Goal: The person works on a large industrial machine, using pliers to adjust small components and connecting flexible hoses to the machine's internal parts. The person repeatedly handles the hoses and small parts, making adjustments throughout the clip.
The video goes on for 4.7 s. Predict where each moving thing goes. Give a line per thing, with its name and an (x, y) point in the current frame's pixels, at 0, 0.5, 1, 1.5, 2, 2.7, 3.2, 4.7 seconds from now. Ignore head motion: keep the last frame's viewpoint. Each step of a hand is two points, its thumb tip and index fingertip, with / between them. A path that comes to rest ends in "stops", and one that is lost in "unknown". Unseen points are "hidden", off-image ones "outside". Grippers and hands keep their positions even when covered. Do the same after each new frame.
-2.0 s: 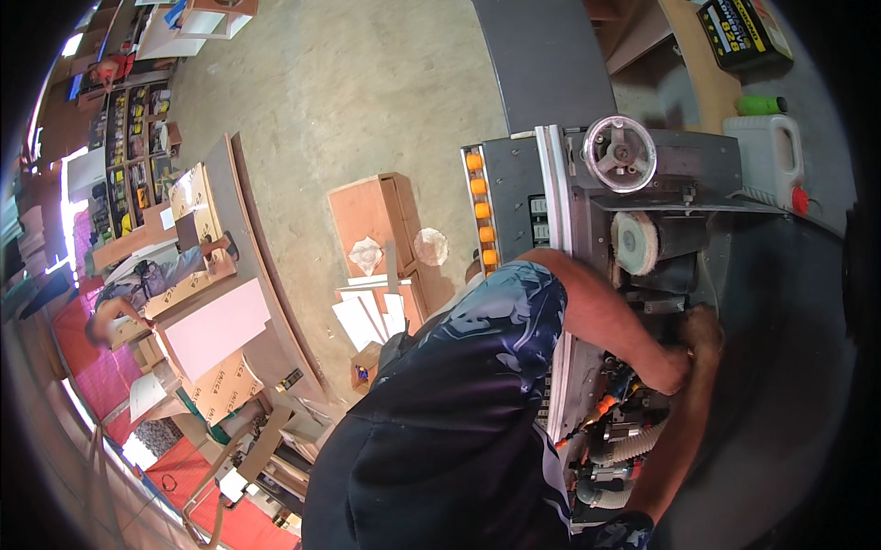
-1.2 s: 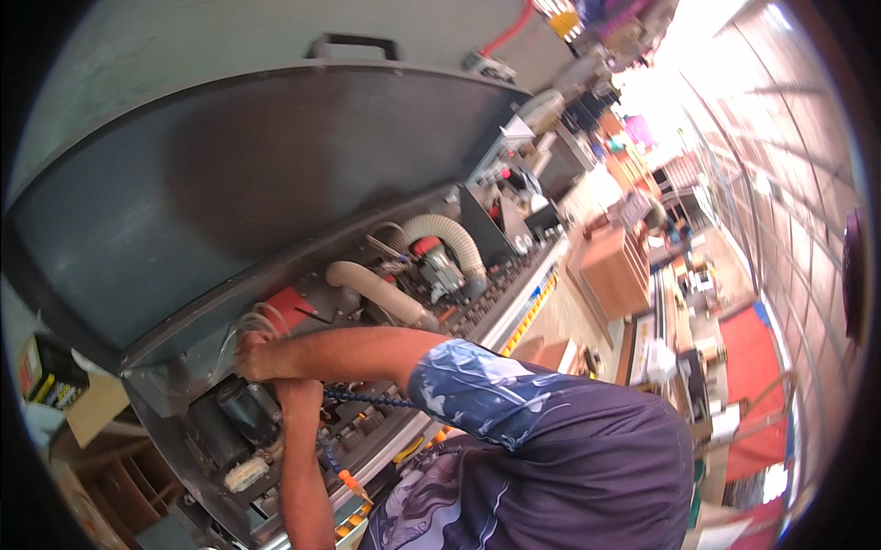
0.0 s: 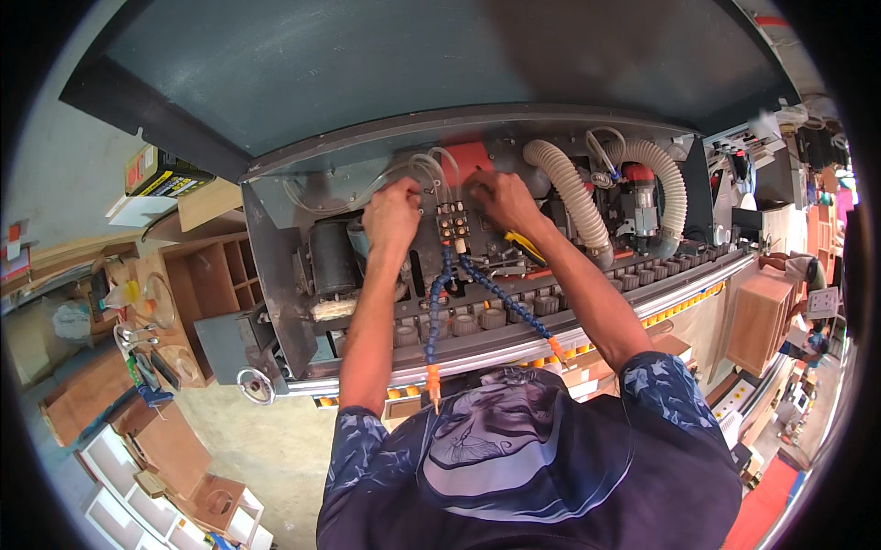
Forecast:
small metal bolt: hidden hidden hidden hidden hidden (573, 336) (584, 343) (582, 351)
left hand: (413, 197)/(412, 188) (422, 192)/(419, 181) (402, 195)/(396, 190) (403, 188)/(387, 184) (387, 161)/(377, 160) (570, 331)/(555, 333) (573, 354)/(578, 345) (570, 357)/(569, 346)
right hand: (472, 191)/(472, 186) (436, 185)/(441, 171) (430, 183)/(435, 172) (496, 212)/(495, 203) (597, 284)/(587, 271) (584, 351)/(569, 343) (593, 346)/(585, 336) (588, 365)/(586, 352)

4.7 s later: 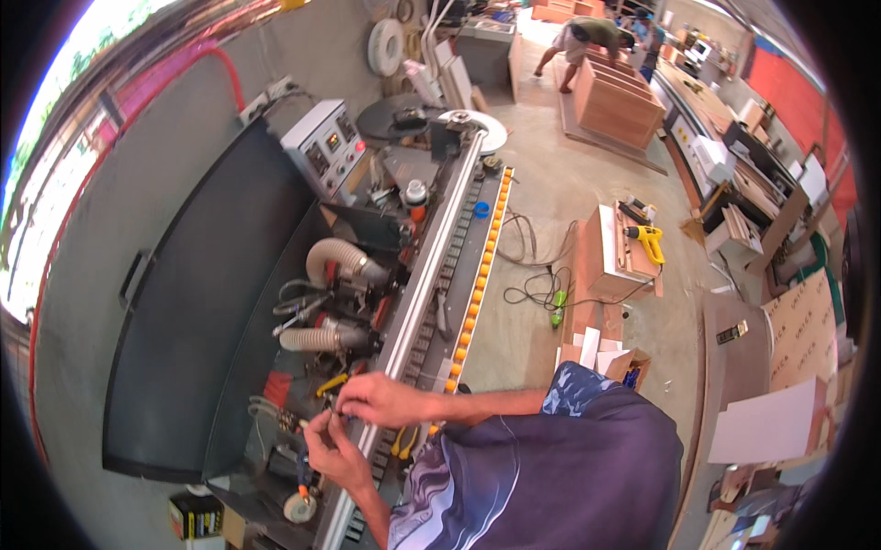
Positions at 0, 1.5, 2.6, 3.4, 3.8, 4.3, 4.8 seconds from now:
black hex key: hidden (260, 401) hidden hidden hidden hidden (294, 389)
left hand: (333, 418)/(328, 414) (339, 430)/(329, 425) (291, 429)/(286, 422) (302, 427)/(289, 419) (289, 434)/(279, 428) (290, 429)/(282, 424) (298, 422)/(296, 415)
right hand: (346, 409)/(341, 405) (337, 422)/(324, 421) (299, 405)/(297, 405) (309, 394)/(301, 403) (312, 396)/(303, 401) (312, 398)/(303, 402) (303, 384)/(300, 381)

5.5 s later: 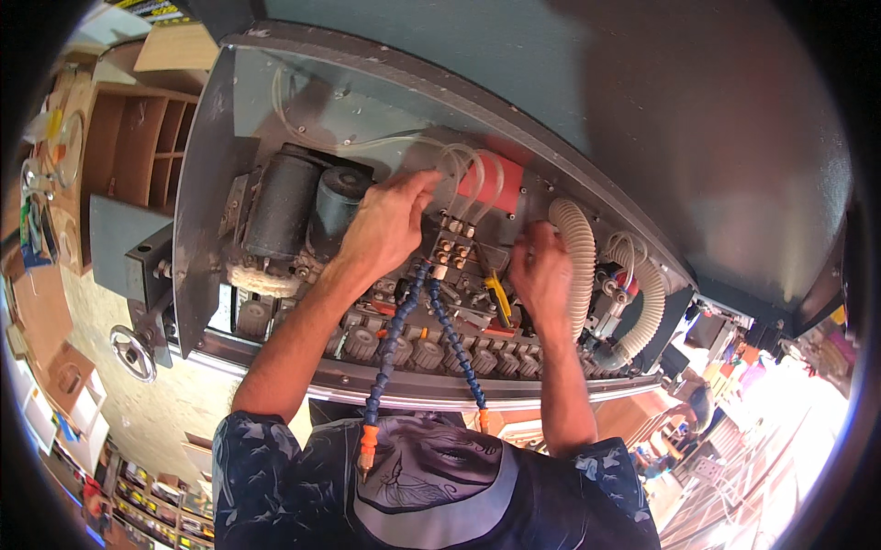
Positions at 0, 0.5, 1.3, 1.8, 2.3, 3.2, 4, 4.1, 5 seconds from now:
black hex key: (493, 246) (482, 220) (481, 224) (479, 221) (480, 225) (481, 221) (498, 222) (499, 222) (479, 232)
left hand: (416, 198)/(432, 175) (422, 210)/(443, 188) (438, 211)/(447, 210) (438, 211)/(445, 211) (437, 211)/(448, 209) (439, 213)/(446, 212) (439, 214)/(443, 216) (438, 215)/(443, 217) (446, 254)/(440, 223)
right hand: (525, 241)/(530, 233) (503, 234)/(506, 228) (491, 233)/(490, 225) (488, 229)/(489, 222) (488, 252)/(486, 218) (493, 230)/(496, 216) (502, 226)/(506, 205) (501, 227)/(510, 211) (486, 256)/(487, 227)

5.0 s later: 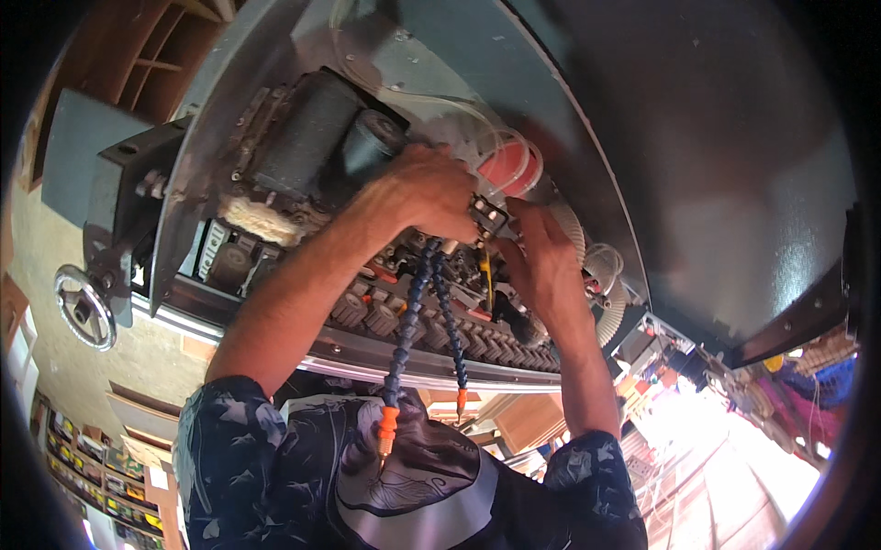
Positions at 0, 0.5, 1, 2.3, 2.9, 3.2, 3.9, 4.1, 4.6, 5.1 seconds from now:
black hex key: (501, 220) (502, 192) (499, 206) (498, 206) (493, 203) (505, 210) (507, 214) (490, 216) (489, 204) (493, 216)
left hand: (457, 233)/(451, 200) (470, 207)/(452, 190) (468, 205)/(449, 189) (435, 177)/(457, 170) (421, 174)/(443, 146) (426, 240)/(441, 182) (430, 233)/(447, 158) (424, 234)/(450, 131) (425, 228)/(464, 128) (430, 234)/(464, 137)
right hand: (504, 245)/(513, 219) (507, 203)/(518, 188) (506, 218)/(519, 198) (513, 203)/(522, 209) (505, 217)/(523, 209) (512, 219)/(522, 208) (504, 241)/(520, 211) (493, 245)/(503, 223) (509, 198)/(521, 199) (503, 212)/(516, 222)

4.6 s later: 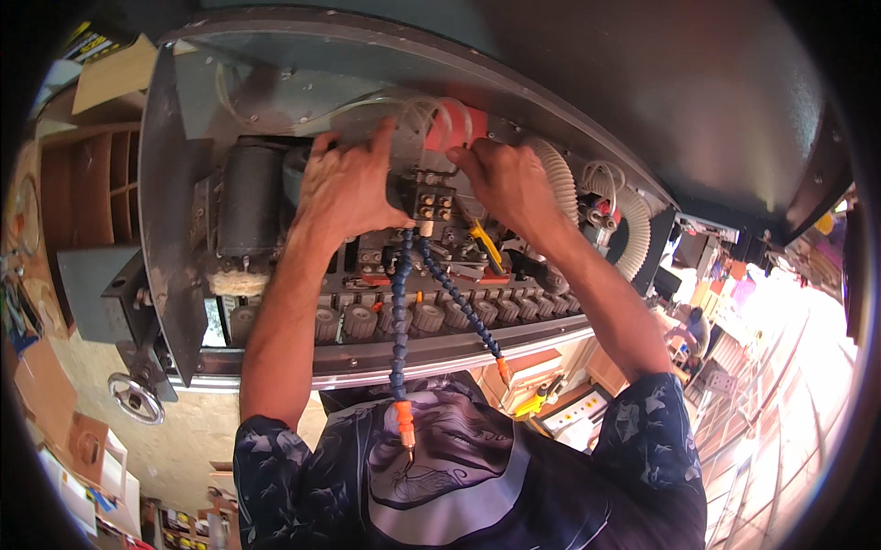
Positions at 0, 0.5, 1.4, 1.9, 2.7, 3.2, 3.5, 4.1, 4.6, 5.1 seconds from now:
black hex key: (445, 172) (453, 182) (444, 175) (430, 157) (392, 155) (396, 173) (400, 172) (472, 177) (459, 177) (457, 172)
left hand: (400, 221)/(386, 116) (406, 224)/(392, 123) (412, 220)/(388, 138) (414, 232)/(360, 164) (418, 232)/(362, 166) (416, 225)/(363, 165) (417, 226)/(366, 170) (414, 224)/(376, 155) (413, 223)/(379, 153) (418, 222)/(387, 151)
right hand: (459, 158)/(475, 152) (458, 174)/(479, 176) (465, 187)/(463, 177) (436, 170)/(448, 162) (406, 168)/(410, 154) (414, 205)/(404, 173) (415, 199)/(406, 173) (505, 188)/(505, 176) (493, 187)/(486, 178) (486, 178)/(479, 169)

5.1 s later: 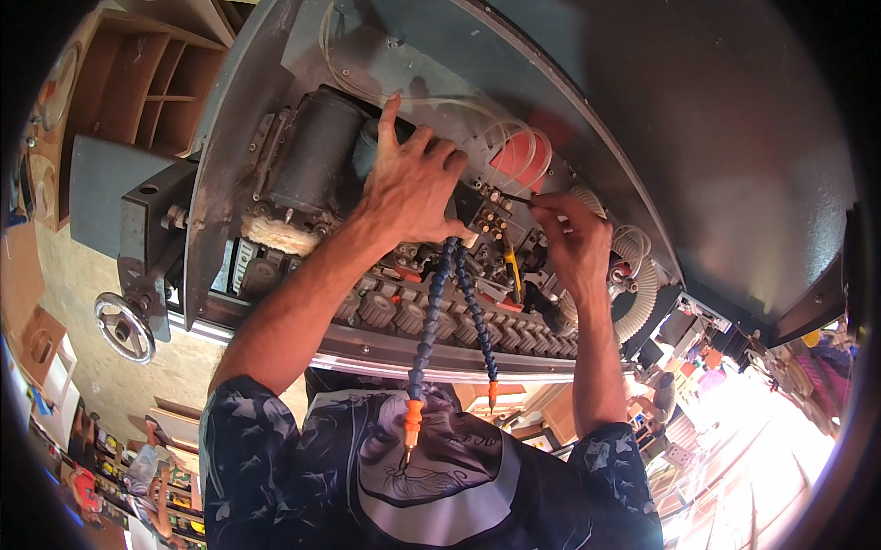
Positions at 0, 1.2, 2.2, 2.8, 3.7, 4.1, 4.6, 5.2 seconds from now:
valve block with two blue flexible nozzle hoses: (476, 225) (482, 226) (508, 212) (513, 207) (472, 223) (470, 228) (470, 217) (482, 229)
black hex key: (516, 198) (520, 200) hidden hidden (511, 197) (503, 198) (505, 192) (494, 167)
left hand: (461, 231)/(455, 154) (456, 229)/(461, 190) (491, 210)/(493, 175) (496, 201)/(499, 176) (456, 232)/(463, 181) (456, 232)/(462, 184) (453, 230)/(460, 180) (464, 166)/(494, 142)
right hand: (541, 212)/(538, 202) (535, 208)/(538, 201) (542, 201)/(531, 189) (543, 163)/(541, 160) (531, 219)/(524, 200) (512, 216)/(516, 209) (509, 203)/(517, 208) (516, 186)/(518, 173)

